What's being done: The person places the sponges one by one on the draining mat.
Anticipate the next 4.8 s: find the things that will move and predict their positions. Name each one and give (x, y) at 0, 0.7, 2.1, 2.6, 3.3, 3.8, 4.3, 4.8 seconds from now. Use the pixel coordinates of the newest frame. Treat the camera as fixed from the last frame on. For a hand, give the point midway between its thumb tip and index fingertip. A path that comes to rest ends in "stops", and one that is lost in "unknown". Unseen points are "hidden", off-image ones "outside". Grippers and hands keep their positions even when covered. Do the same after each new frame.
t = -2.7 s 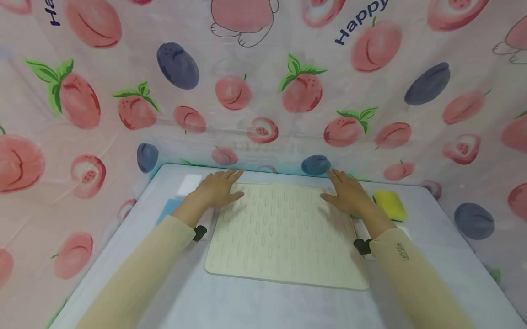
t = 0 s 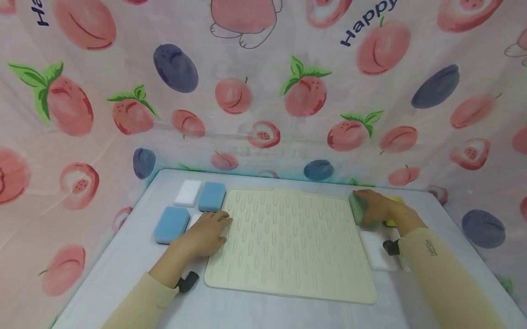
green sponge: (361, 209) (361, 209) (353, 206) (346, 208) (340, 208) (336, 210) stops
right hand: (358, 207) (358, 207) (350, 204) (343, 206) (336, 206) (330, 208) stops

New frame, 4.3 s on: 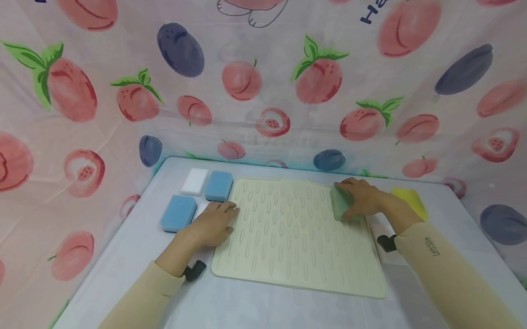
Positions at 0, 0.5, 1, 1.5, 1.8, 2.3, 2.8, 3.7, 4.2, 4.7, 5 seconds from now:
right hand: (337, 201) (337, 202) (340, 201) (349, 204) (352, 208) (363, 218) (370, 226) (378, 243) stops

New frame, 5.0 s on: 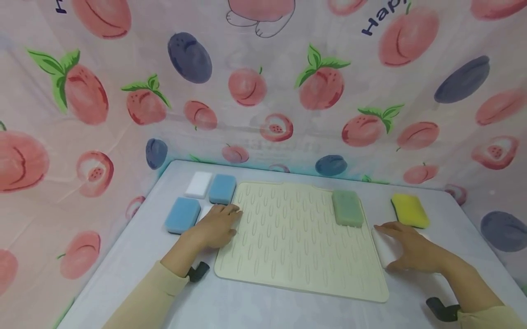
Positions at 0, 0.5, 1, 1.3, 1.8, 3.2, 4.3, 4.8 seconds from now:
white sponge: (390, 248) (389, 246) (385, 245) (381, 245) (376, 246) (360, 246) (355, 247) (355, 247)
right hand: (379, 248) (380, 246) (375, 246) (371, 246) (365, 246) (349, 245) (343, 246) (344, 246)

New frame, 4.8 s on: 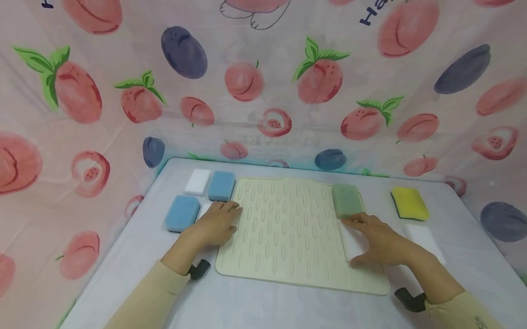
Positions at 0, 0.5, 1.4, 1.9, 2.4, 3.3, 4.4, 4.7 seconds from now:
right hand: (344, 240) (347, 241) (358, 233) (370, 226) (377, 217) (394, 208) (403, 201) (403, 201)

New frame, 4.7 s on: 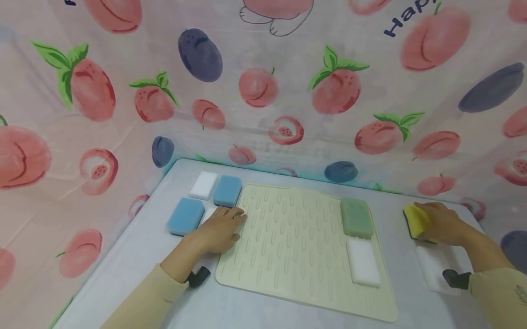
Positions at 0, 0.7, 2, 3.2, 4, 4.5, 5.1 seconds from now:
yellow sponge: (419, 222) (419, 222) (418, 222) (410, 216) (398, 208) (387, 206) (372, 206)
right hand: (417, 219) (414, 221) (414, 219) (403, 214) (388, 206) (376, 205) (361, 204)

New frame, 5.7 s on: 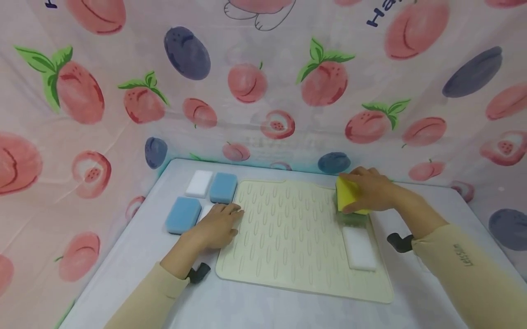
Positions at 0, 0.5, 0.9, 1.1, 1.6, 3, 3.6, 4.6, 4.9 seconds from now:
yellow sponge: (349, 195) (341, 194) (336, 194) (333, 194) (328, 195) (322, 201) stops
right hand: (341, 193) (333, 193) (327, 192) (325, 192) (319, 193) (314, 199) (314, 200) (326, 197) (337, 199)

